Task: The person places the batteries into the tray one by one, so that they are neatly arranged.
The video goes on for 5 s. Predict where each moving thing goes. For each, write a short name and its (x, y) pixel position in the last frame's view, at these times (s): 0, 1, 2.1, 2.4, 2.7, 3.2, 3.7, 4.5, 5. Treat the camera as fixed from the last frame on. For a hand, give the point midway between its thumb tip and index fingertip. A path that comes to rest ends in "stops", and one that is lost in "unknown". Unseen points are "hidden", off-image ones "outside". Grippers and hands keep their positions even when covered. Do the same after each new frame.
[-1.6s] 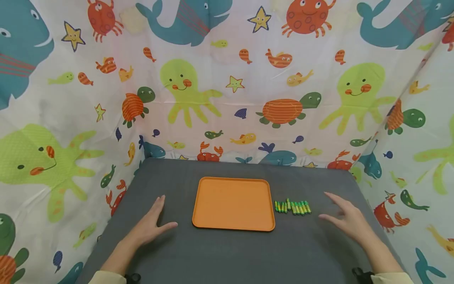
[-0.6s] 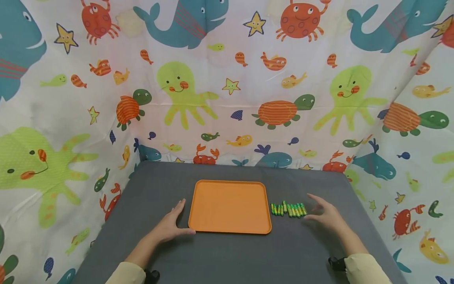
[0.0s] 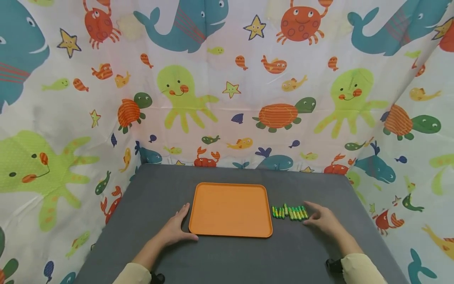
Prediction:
green and yellow battery: (305, 212) (306, 212) (296, 193) (289, 191) (277, 188) (262, 183) (248, 179) (228, 186) (216, 194)
right hand: (304, 210) (306, 212) (296, 193) (289, 191) (277, 188) (262, 183) (248, 179) (229, 186) (217, 193)

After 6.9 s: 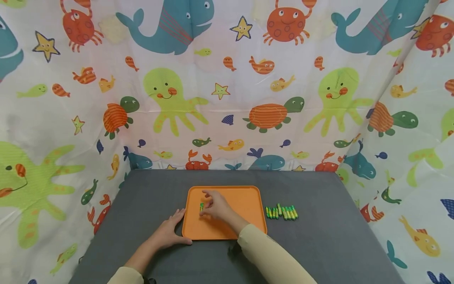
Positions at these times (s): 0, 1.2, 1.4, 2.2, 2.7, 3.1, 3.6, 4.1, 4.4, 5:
right hand: (204, 200) (223, 183) (228, 181) (254, 180) (271, 185) (284, 193) (294, 206) (296, 213) stops

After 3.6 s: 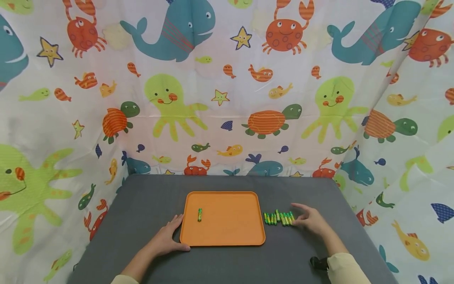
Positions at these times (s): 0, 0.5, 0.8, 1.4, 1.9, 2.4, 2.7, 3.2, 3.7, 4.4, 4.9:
green and yellow battery: (292, 218) (292, 218) (292, 218) (295, 219) (296, 214) (286, 206) (279, 203) (267, 201) (255, 198) (239, 198) (229, 202)
right hand: (292, 211) (293, 218) (293, 217) (295, 218) (295, 213) (287, 205) (280, 203) (268, 200) (256, 198) (240, 198) (230, 201)

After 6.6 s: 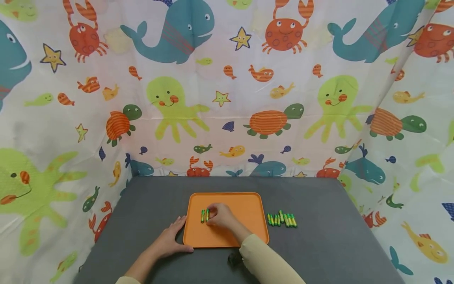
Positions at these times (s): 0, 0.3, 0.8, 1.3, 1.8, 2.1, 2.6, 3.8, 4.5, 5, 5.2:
right hand: (209, 215) (208, 214) (214, 211) (220, 210) (230, 207) (237, 207) (257, 207) (295, 217) (294, 221) (295, 220) (294, 217)

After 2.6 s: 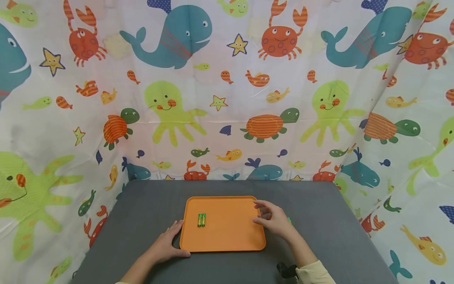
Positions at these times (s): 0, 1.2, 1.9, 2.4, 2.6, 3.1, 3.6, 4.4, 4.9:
green and yellow battery: (290, 223) (290, 223) (290, 223) (292, 223) (290, 220) (282, 213) (269, 211) (248, 205) (240, 206)
right hand: (254, 210) (291, 220) (291, 224) (292, 223) (290, 220) (283, 213) (270, 210) (249, 205) (240, 206)

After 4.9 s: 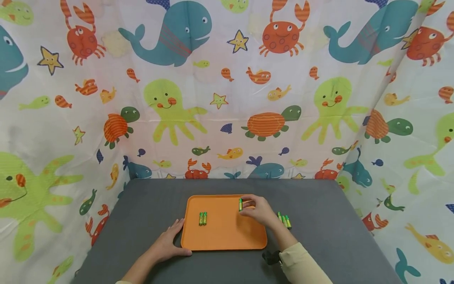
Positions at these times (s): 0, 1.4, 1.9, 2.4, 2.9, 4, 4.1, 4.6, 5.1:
green and yellow battery: (240, 204) (214, 212) (209, 215) stops
right hand: (241, 204) (215, 212) (211, 214) (210, 216) (211, 212) (234, 205) (237, 204) (251, 204) (265, 209)

